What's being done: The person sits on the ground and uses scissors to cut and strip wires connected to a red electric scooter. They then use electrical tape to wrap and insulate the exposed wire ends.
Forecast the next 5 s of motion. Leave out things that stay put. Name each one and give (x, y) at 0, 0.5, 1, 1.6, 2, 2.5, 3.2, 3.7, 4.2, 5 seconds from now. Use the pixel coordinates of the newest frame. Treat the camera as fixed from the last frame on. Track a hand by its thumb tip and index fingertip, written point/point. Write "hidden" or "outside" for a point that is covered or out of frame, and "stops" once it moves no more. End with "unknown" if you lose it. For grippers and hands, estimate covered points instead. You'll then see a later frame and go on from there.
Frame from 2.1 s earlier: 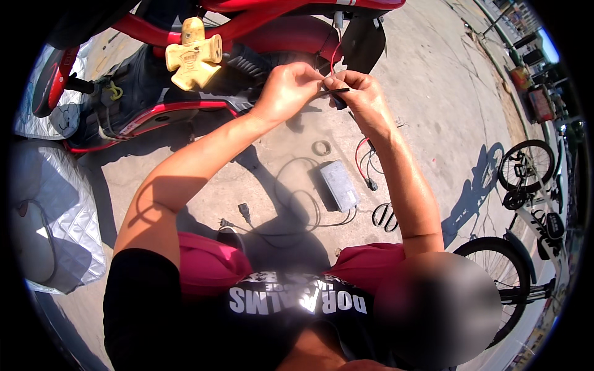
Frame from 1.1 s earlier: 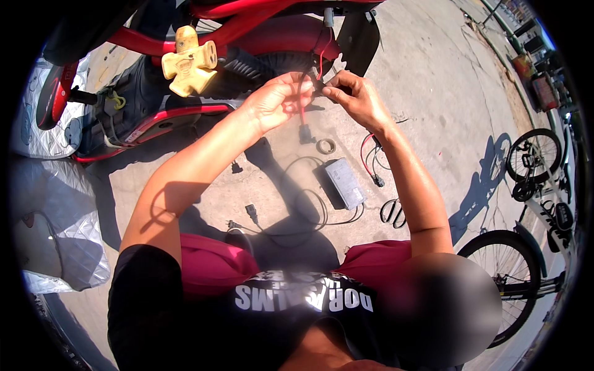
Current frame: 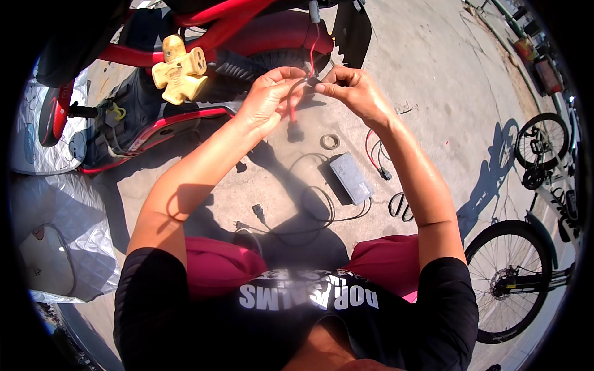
black-handled scissors: (400, 203) (400, 203) (400, 203) (400, 203) (400, 203) (400, 203) (400, 203) (400, 203) (400, 203) (410, 193)
black socket with red and black leads: (294, 119) (295, 122) (292, 116) (297, 126) (293, 128) (310, 89) (300, 128) (309, 122) (323, 107) (310, 79)
left hand: (302, 79)/(305, 78) (303, 74)/(306, 83) (306, 81)/(307, 78) (302, 72)/(307, 80) (304, 76)/(315, 86) (312, 78)/(314, 72) (308, 82)/(314, 87) (313, 82)/(312, 84) (304, 60)/(302, 54) (286, 53)/(287, 45)
right hand: (316, 86)/(328, 94) (322, 54)/(315, 61) (322, 86)/(327, 92) (318, 66)/(306, 63) (317, 76)/(319, 80) (318, 78)/(327, 85) (316, 73)/(314, 78) (322, 71)/(316, 79) (331, 70)/(323, 72) (401, 207)/(407, 206)

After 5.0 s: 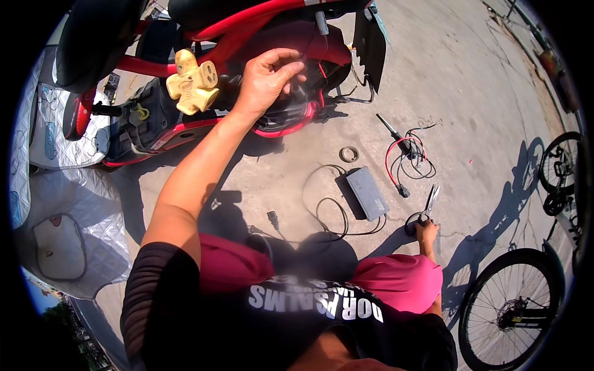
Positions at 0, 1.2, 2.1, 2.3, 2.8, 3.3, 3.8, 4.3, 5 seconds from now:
black-handled scissors: (427, 211) (339, 94) (414, 110) (437, 114) (422, 103) (372, 51) (365, 44) (363, 41) (349, 60)
small black connector with wire stub: hidden (326, 74) (358, 156) (385, 175) stops
left hand: (298, 65)/(299, 57) (303, 59)/(306, 62) (361, 150)/(364, 148) (353, 113)/(362, 109) (317, 43)/(323, 35) (327, 23)/(331, 17) (324, 29)/(331, 25) stops
right hand: (418, 225)/(424, 224) (337, 98)/(357, 98) (404, 116)/(399, 106) (431, 124)/(418, 115) (413, 112)/(401, 106) (363, 71)/(386, 50) (365, 60)/(376, 36) (364, 55)/(372, 31) (338, 66)/(341, 55)

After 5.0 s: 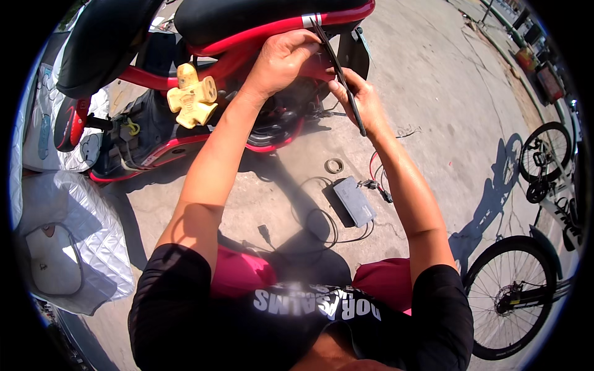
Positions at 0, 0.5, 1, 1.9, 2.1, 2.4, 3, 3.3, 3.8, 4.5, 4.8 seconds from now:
black-handled scissors: (340, 77) (343, 82) (416, 95) (413, 186) (411, 184) (417, 189) (400, 139) (374, 125) (380, 122) (368, 128) (371, 130)
black socket with red and black leads: hidden hidden hidden (315, 115) (321, 117) (337, 138) (346, 146) (329, 148) (334, 149) (312, 144) (316, 141)
left hand: (315, 46)/(323, 43) (315, 53)/(324, 52) (314, 57)/(324, 56) (296, 105)/(309, 93) (304, 116)/(317, 112) (335, 115)/(344, 109) (351, 101)/(355, 103) (350, 110)/(360, 110) (353, 111)/(362, 112) (343, 99)/(348, 108) (345, 90)/(350, 99)
right hand: (328, 83)/(329, 72) (330, 92)/(329, 84) (409, 87)/(404, 91) (404, 163)/(410, 163) (402, 194)/(412, 190) (412, 197)/(415, 200) (384, 147)/(390, 126) (358, 140)/(368, 118) (362, 134)/(372, 112) (346, 139)/(351, 120) (344, 138)/(343, 121)

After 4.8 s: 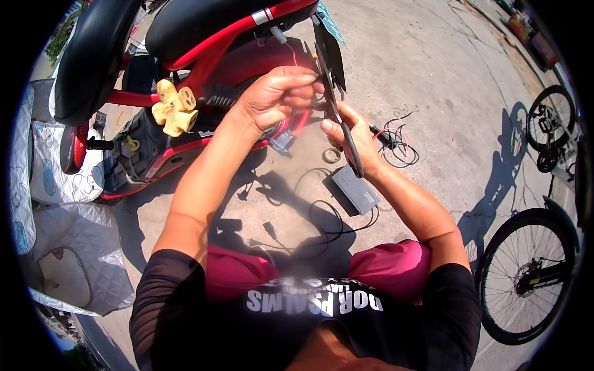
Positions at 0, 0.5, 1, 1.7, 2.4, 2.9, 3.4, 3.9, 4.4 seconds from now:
black-handled scissors: (335, 109) (349, 95) (353, 89) (351, 83) (353, 92) (427, 129) (404, 191) stops
black socket with red and black leads: (290, 131) (314, 118) (315, 120) (310, 129) (308, 115) (304, 115) (270, 121) (270, 119) (287, 90)
left hand: (310, 75)/(316, 83) (319, 57)/(330, 69) (325, 59)/(333, 70) (321, 71)/(329, 77) (314, 56)/(325, 68) (311, 84)/(321, 88) (271, 92)/(279, 90) (269, 70)/(280, 68) (287, 54)/(293, 50)
right hand: (320, 123)/(321, 108) (326, 106)/(320, 101) (324, 102)/(326, 89) (337, 105)/(347, 77) (335, 105)/(329, 108) (421, 133)/(428, 129) (384, 125)/(387, 121) (297, 51)/(299, 48) (300, 56)/(299, 52)

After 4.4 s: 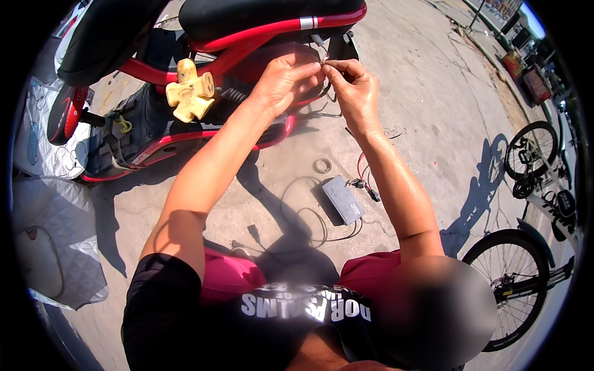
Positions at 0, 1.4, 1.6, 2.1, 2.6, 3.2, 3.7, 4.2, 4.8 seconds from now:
right hand: (327, 68)/(325, 64) (323, 70)/(320, 62) (324, 64)/(326, 60) (329, 58)/(327, 51) (322, 65)/(327, 64) (331, 63)/(325, 52) (326, 60)/(330, 65) (337, 63)/(328, 57) (327, 56)/(334, 50)

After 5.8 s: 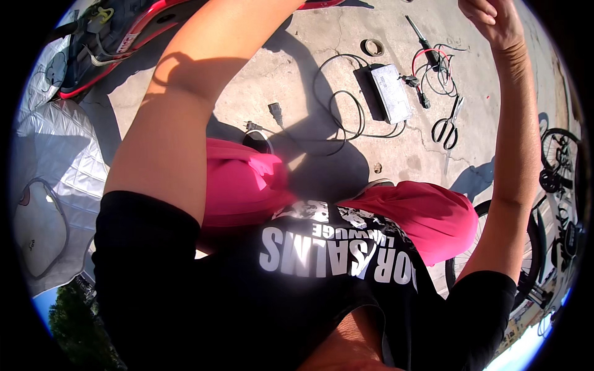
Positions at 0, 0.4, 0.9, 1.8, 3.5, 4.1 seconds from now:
black socket with red and black leads: hidden outside outside (448, 2) outside outside
grey charger with black cables: (391, 94) (389, 93) (397, 93) (415, 114) (382, 120) (373, 122)
right hand: outside (268, 116)/(286, 107) (332, 47)/(326, 42) (427, 16)/(437, 9) (383, 132)/(391, 112) (420, 110)/(418, 113)

